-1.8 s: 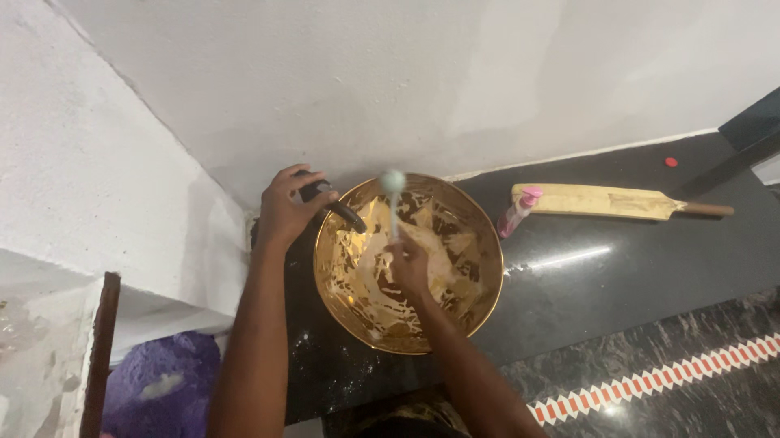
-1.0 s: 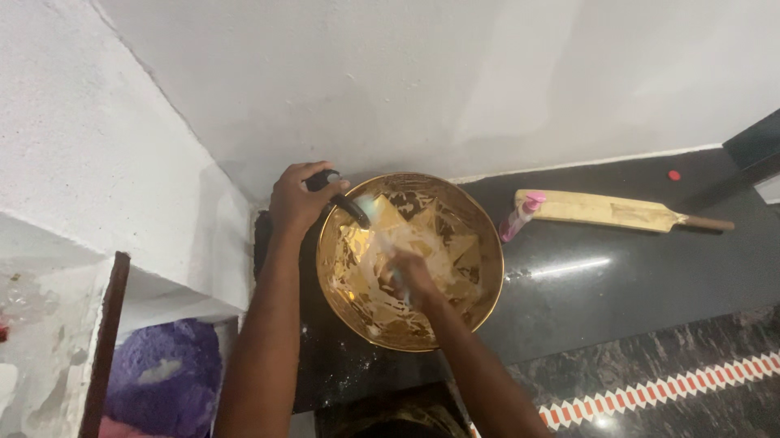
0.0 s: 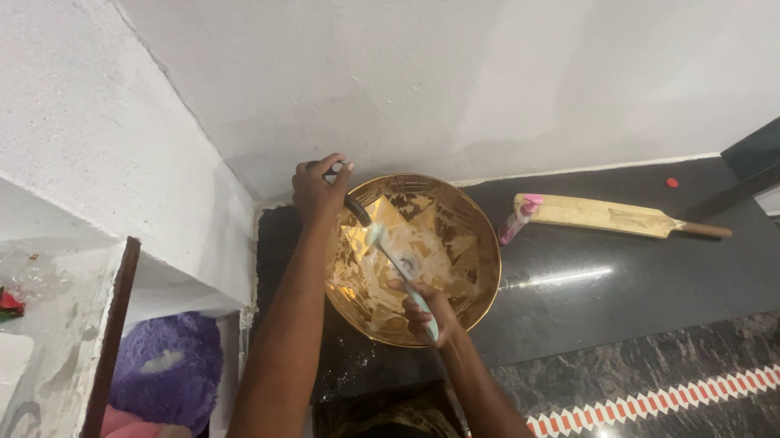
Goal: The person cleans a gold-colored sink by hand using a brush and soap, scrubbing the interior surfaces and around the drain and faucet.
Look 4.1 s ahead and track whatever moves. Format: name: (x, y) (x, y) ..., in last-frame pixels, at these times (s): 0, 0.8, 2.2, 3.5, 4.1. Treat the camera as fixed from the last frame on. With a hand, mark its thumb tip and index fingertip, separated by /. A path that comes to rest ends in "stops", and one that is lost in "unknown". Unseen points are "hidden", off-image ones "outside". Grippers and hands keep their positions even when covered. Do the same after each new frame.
pale green scrub brush: (401, 273) (415, 311) (378, 262) (392, 239) (394, 231)
left hand: (351, 168)/(343, 159) (344, 175)/(343, 172) (311, 245)/(306, 237) (323, 242)/(311, 236) (326, 243)/(311, 237)
right hand: (416, 282)/(394, 284) (430, 324)/(421, 302) (393, 278)/(387, 266) (404, 261)/(403, 241) (408, 249)/(409, 229)

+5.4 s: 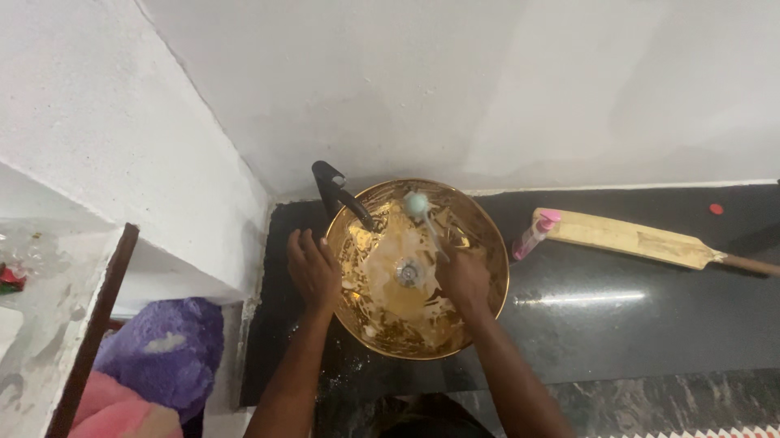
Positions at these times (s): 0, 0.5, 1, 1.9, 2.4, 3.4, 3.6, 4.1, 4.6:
pale green scrub brush: (434, 237) (440, 246) (416, 242) (468, 259) (390, 271) (398, 304) (390, 263) (391, 256) (412, 246)
right hand: (437, 259)/(442, 243) (447, 266)/(444, 263) (426, 257)/(416, 240) (467, 274)/(467, 260) (396, 282)/(388, 265) (415, 307)/(404, 294) (390, 276)/(388, 265) (399, 269)/(400, 250) (408, 264)/(415, 244)

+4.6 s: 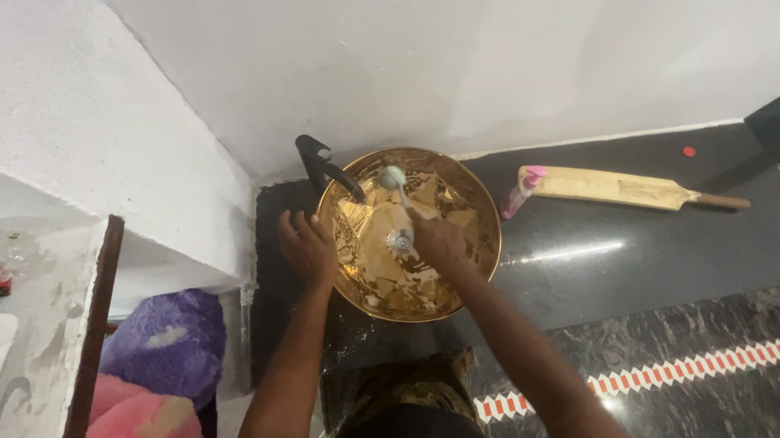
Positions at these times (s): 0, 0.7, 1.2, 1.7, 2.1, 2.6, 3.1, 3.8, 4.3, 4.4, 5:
pale green scrub brush: (408, 212) (430, 193) (484, 228) (460, 197) (474, 225) (469, 254) (484, 240) (479, 250) (410, 257) (404, 245) (399, 248)
right hand: (407, 229)/(411, 209) (437, 201)/(434, 188) (489, 231)/(494, 228) (477, 202)/(470, 195) (485, 235)/(487, 225) (489, 240)/(494, 240) (494, 229)/(506, 232) (495, 241)/(489, 239) (430, 251)/(419, 247) stops

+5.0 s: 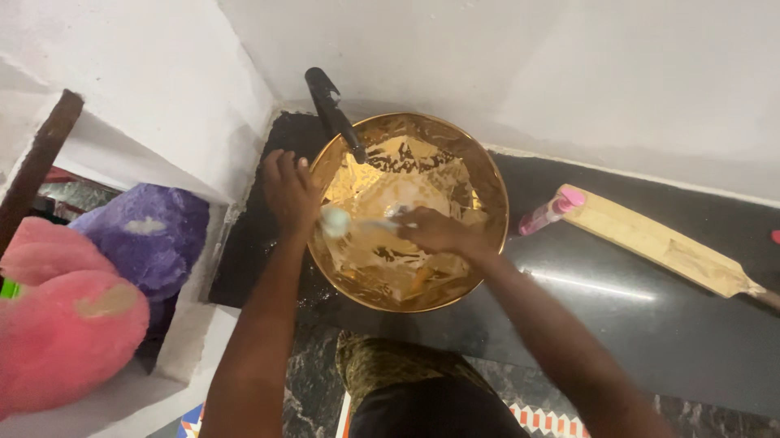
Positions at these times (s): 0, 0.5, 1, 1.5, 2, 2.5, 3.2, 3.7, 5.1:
pale green scrub brush: (375, 225) (394, 260) (372, 198) (384, 194) (384, 184) (356, 181) (380, 281) (377, 235) (399, 285)
left hand: (304, 162)/(292, 154) (300, 163)/(292, 156) (291, 162)/(283, 156) (297, 163)/(288, 156) (295, 163)/(287, 156) (289, 146)/(273, 136) (329, 107)/(330, 78) (341, 94)/(330, 71) (335, 79)/(336, 99)
right hand: (399, 238)/(393, 229) (416, 273)/(406, 256) (382, 230)/(395, 202) (390, 221)/(398, 203) (393, 205)/(403, 184) (360, 204)/(359, 193) (394, 295)/(400, 278) (377, 264)/(384, 249) (400, 298)/(402, 275)

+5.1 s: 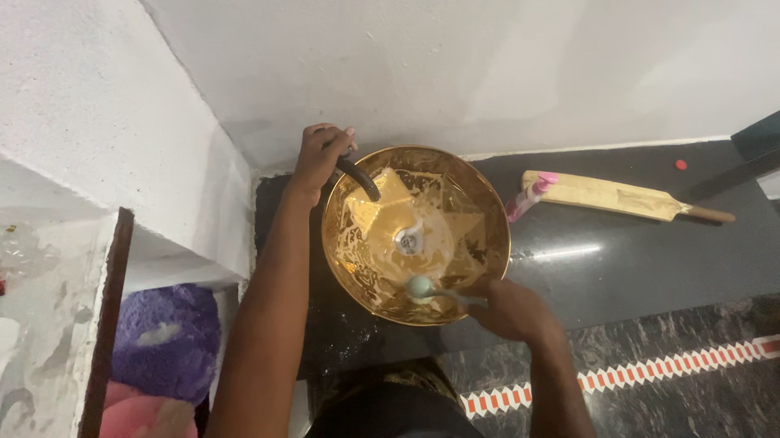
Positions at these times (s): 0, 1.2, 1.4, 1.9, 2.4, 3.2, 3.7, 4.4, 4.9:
pale green scrub brush: (457, 298) (402, 210) (398, 211) (414, 268) (419, 231) (443, 204) (430, 206) (477, 195) (478, 187)
left hand: (351, 133)/(351, 150) (333, 224)/(307, 213) (338, 223)/(314, 212) (339, 224)/(316, 211) (341, 223)/(318, 209) (341, 226)/(316, 211) (340, 229)/(315, 214) stops
right hand: (464, 309)/(454, 289) (410, 233)/(410, 212) (404, 235)/(403, 215) (420, 274)/(417, 268) (421, 249)/(417, 233) (446, 227)/(446, 210) (438, 224)/(437, 208) (484, 204)/(484, 205) (485, 195)/(470, 191)

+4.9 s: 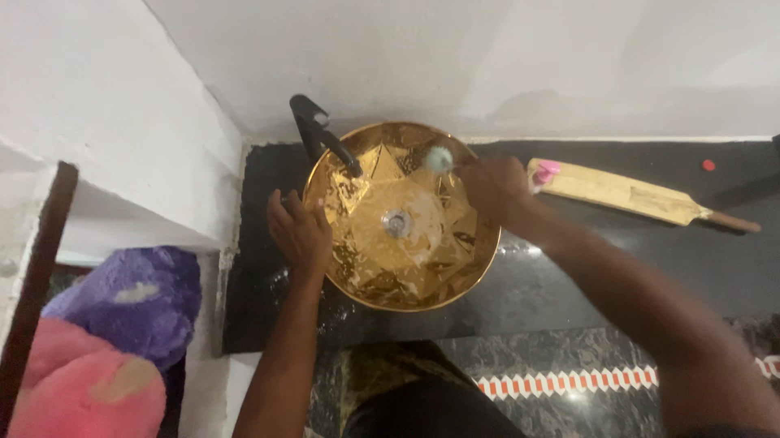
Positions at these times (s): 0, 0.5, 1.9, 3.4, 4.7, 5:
pale green scrub brush: (467, 173) (488, 232) (472, 252) (393, 240) (381, 186) (389, 184)
right hand: (473, 181)/(459, 176) (502, 231)/(486, 227) (499, 256)/(484, 246) (413, 253)/(399, 238) (394, 210)/(396, 188) (401, 200)/(405, 182)

